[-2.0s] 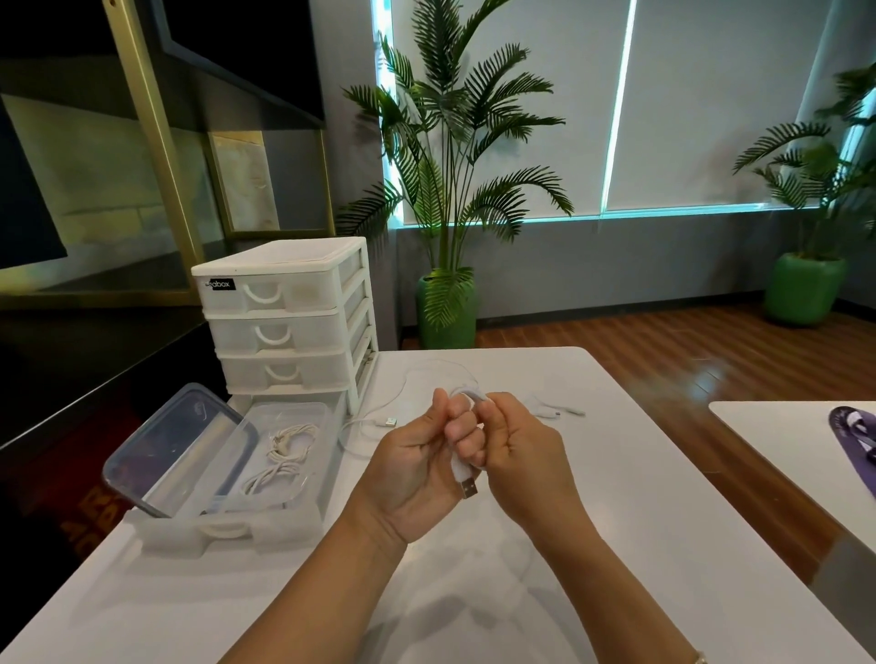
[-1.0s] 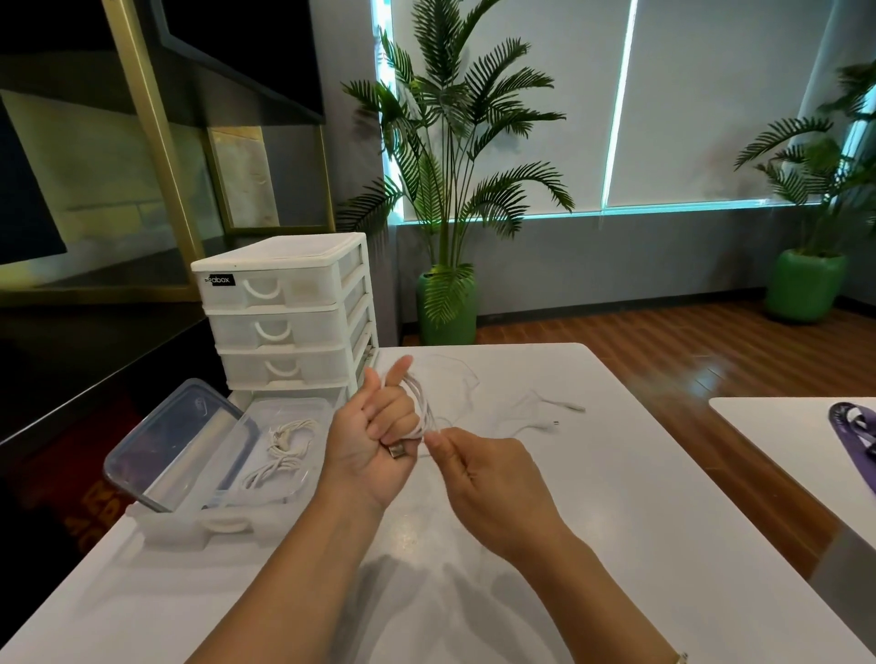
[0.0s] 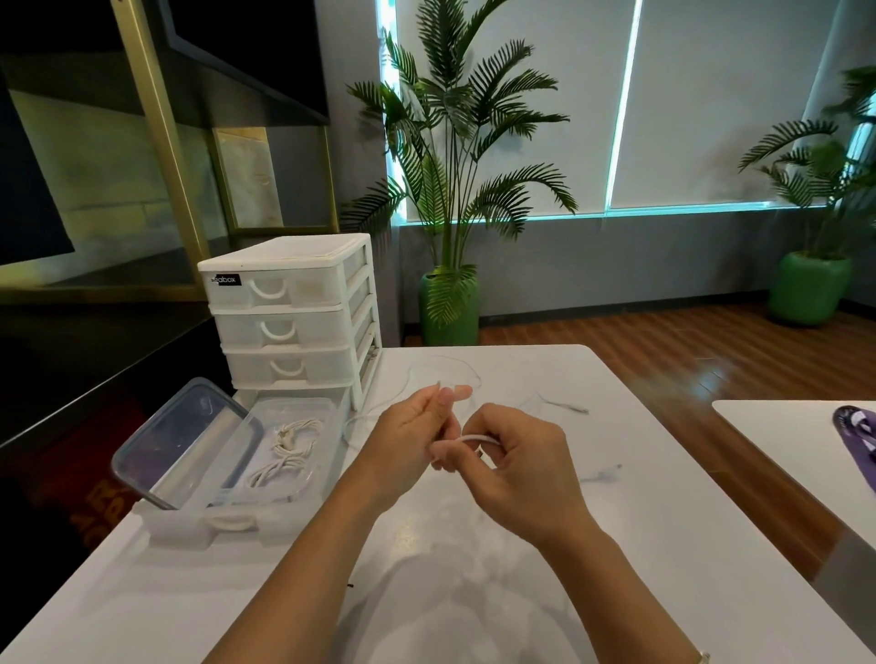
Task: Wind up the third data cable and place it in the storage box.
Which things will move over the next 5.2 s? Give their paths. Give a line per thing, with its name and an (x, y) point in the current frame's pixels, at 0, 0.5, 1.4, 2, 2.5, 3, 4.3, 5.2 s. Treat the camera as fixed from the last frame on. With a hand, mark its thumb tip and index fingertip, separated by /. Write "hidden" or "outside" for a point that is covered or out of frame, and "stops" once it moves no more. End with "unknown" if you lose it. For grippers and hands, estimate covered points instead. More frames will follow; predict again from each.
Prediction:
white USB data cable: (468, 441) (471, 446) (513, 434) (510, 435) (511, 454) (465, 434) (463, 426) (455, 427)
left hand: (450, 383)/(478, 395) (466, 432)/(479, 474) (530, 416)/(519, 405) (526, 410)/(525, 423) (498, 402)/(504, 405) (455, 388)/(458, 373) (466, 409)/(484, 416) (459, 398)/(463, 403)
right hand: (427, 443)/(449, 450) (471, 394)/(489, 421) (526, 377)/(514, 397) (538, 362)/(525, 403) (513, 375)/(520, 395) (447, 427)/(464, 428) (532, 364)/(520, 398) (456, 418)/(444, 428)

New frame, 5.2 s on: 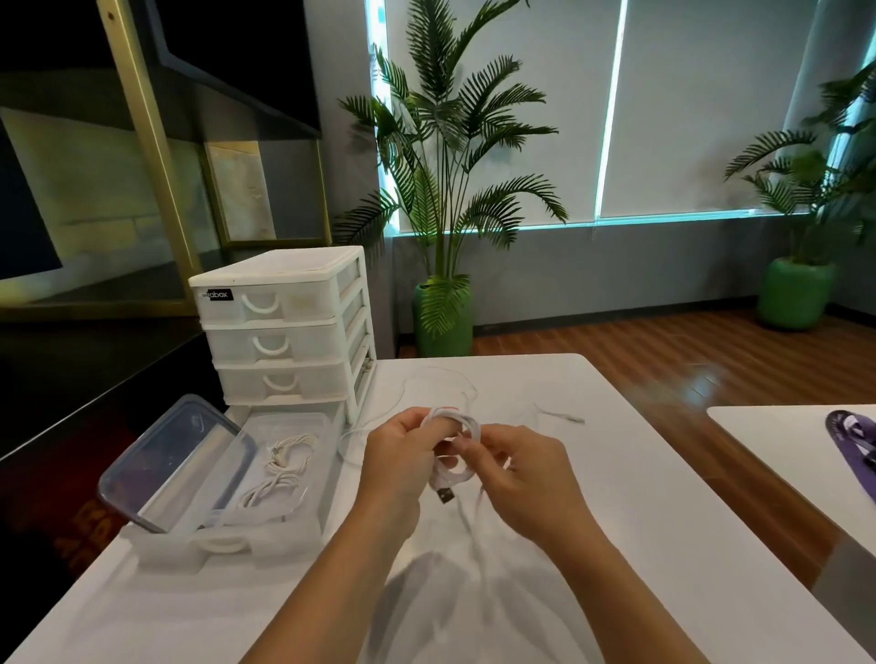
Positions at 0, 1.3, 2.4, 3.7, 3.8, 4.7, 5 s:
white USB data cable: (452, 441) (453, 455) (485, 477) (468, 453) (466, 455) (455, 448) (476, 458)
left hand: (455, 411)/(459, 416) (478, 429)/(466, 425) (493, 445)/(498, 417) (470, 426)/(468, 420) (468, 424)/(465, 415) (448, 421)/(444, 423) (493, 472)/(457, 436)
right hand: (452, 432)/(441, 442) (501, 393)/(495, 447) (485, 426)/(495, 454) (474, 435)/(477, 439) (473, 432)/(475, 451) (505, 410)/(499, 416) (500, 404)/(485, 437)

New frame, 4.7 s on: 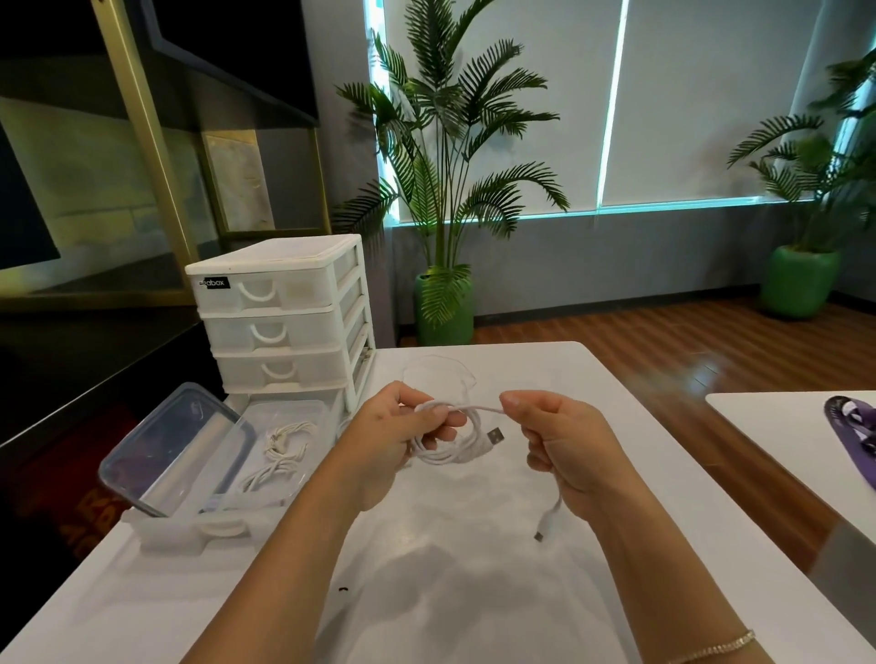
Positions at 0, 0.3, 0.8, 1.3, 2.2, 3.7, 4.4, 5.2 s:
white USB data cable: (452, 433) (472, 442) (485, 458) (447, 432) (473, 427) (453, 437) (451, 427) (447, 439)
left hand: (445, 407)/(440, 408) (487, 455)/(452, 420) (504, 440)/(465, 426) (449, 397)/(417, 412) (475, 416)/(466, 402) (454, 403)/(445, 409) (463, 402)/(433, 400) (460, 419)/(449, 410)
right hand: (501, 395)/(496, 401) (496, 389)/(481, 422) (487, 430)/(480, 435) (502, 389)/(491, 418) (479, 419)/(481, 443) (482, 413)/(484, 424) (471, 421)/(463, 406) (470, 431)/(462, 448)

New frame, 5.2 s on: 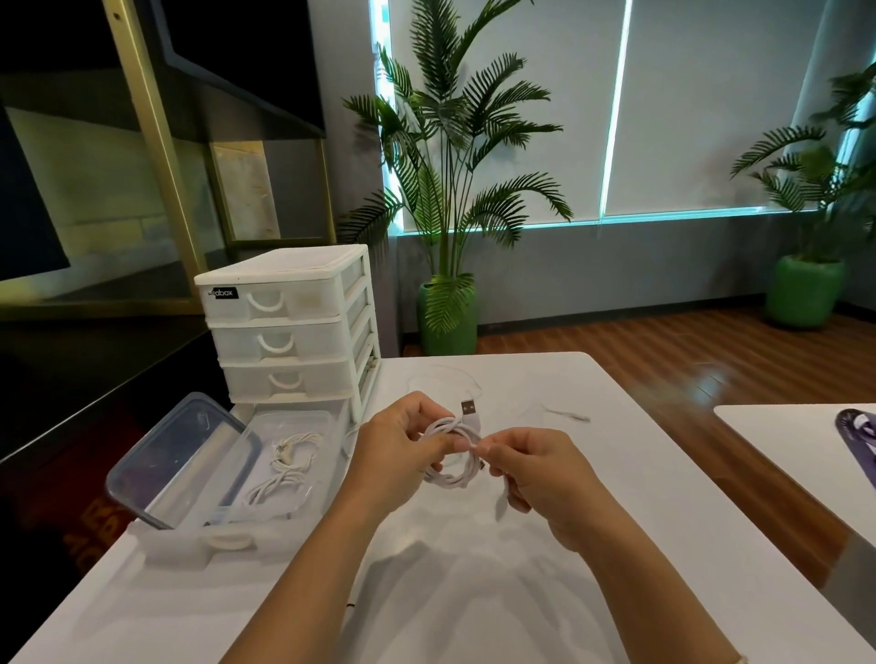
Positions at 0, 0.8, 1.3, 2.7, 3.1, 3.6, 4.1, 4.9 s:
white USB data cable: (454, 452) (462, 441) (462, 438) (480, 421) (488, 427) (496, 408) (485, 423) (485, 425)
left hand: (468, 432)/(457, 422) (467, 410)/(452, 410) (461, 395)/(448, 397) (487, 419)/(485, 415) (488, 434)/(494, 431) (496, 417)/(502, 411) (489, 431)/(477, 414) (494, 438)/(456, 411)
right hand: (478, 443)/(470, 461) (467, 452)/(484, 427) (465, 444)/(494, 396) (485, 411)/(513, 367) (482, 426)/(511, 373) (492, 418)/(517, 367) (479, 439)/(505, 391) (487, 438)/(485, 421)

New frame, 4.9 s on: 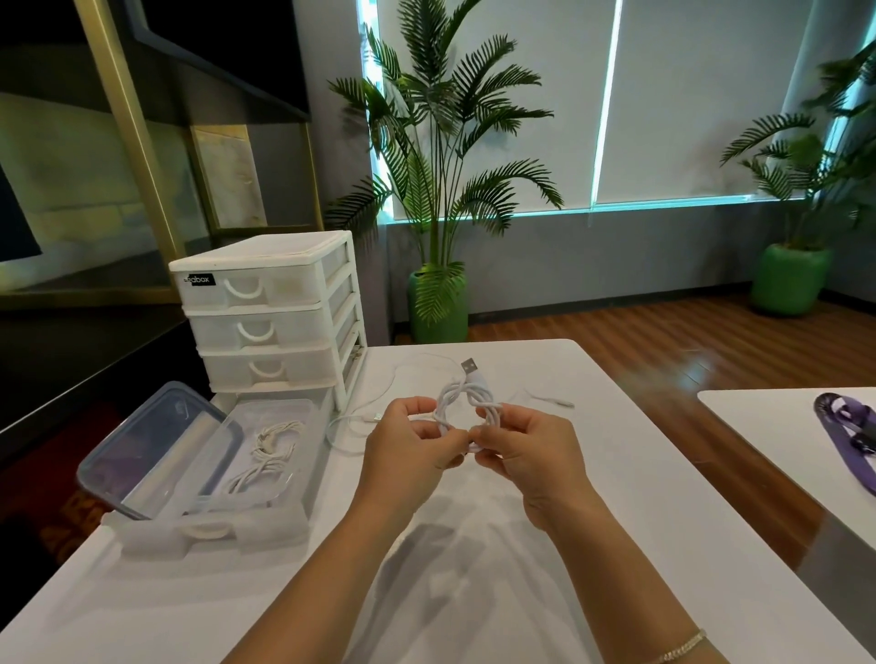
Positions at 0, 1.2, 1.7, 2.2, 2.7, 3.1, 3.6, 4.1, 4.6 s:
white USB data cable: (467, 411) (459, 414) (456, 418) (454, 419) (454, 416) (447, 411) (449, 410) (464, 420) (459, 420)
left hand: (475, 424)/(438, 398) (461, 415)/(452, 427) (459, 411)/(453, 429) (451, 402)/(443, 426) (449, 392)/(441, 410) (448, 394)/(433, 410) (447, 383)/(438, 400) (456, 388)/(452, 408) (454, 389)/(459, 409)
right hand: (469, 424)/(467, 408) (469, 421)/(452, 415) (470, 415)/(464, 405) (465, 429)/(466, 431) (466, 415)/(456, 435) (471, 398)/(474, 405) (475, 400)/(462, 416) stops

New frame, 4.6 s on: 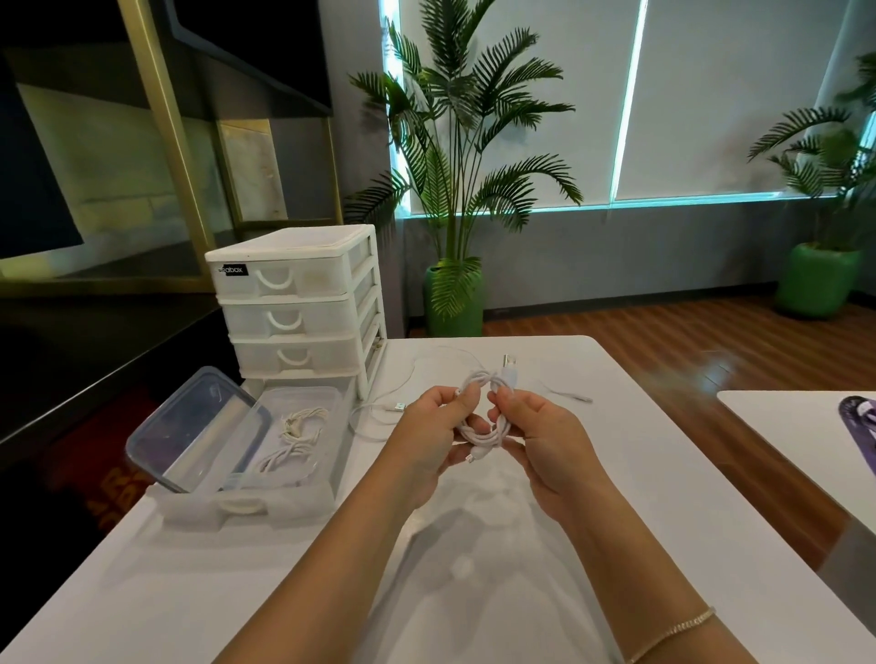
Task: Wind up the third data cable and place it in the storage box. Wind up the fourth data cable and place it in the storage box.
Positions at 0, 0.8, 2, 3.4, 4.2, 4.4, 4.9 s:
white USB data cable: (483, 408) (298, 394) (297, 428) (280, 418) stops
white USB data cable: (371, 426) (371, 426) (371, 426) (461, 440) (425, 378) (418, 375) (397, 385)
left hand: (476, 380)/(480, 399) (289, 381)/(288, 390) (278, 409)/(262, 416) (456, 383)/(476, 395) (427, 285)/(460, 300) (420, 271)/(454, 282) (402, 251)/(436, 253)
right hand: (499, 385)/(482, 408) (433, 400)/(430, 396) (433, 409)/(425, 410) (503, 409)/(486, 398) (455, 437)/(456, 420) (454, 432)/(460, 401) (414, 461)/(410, 406)

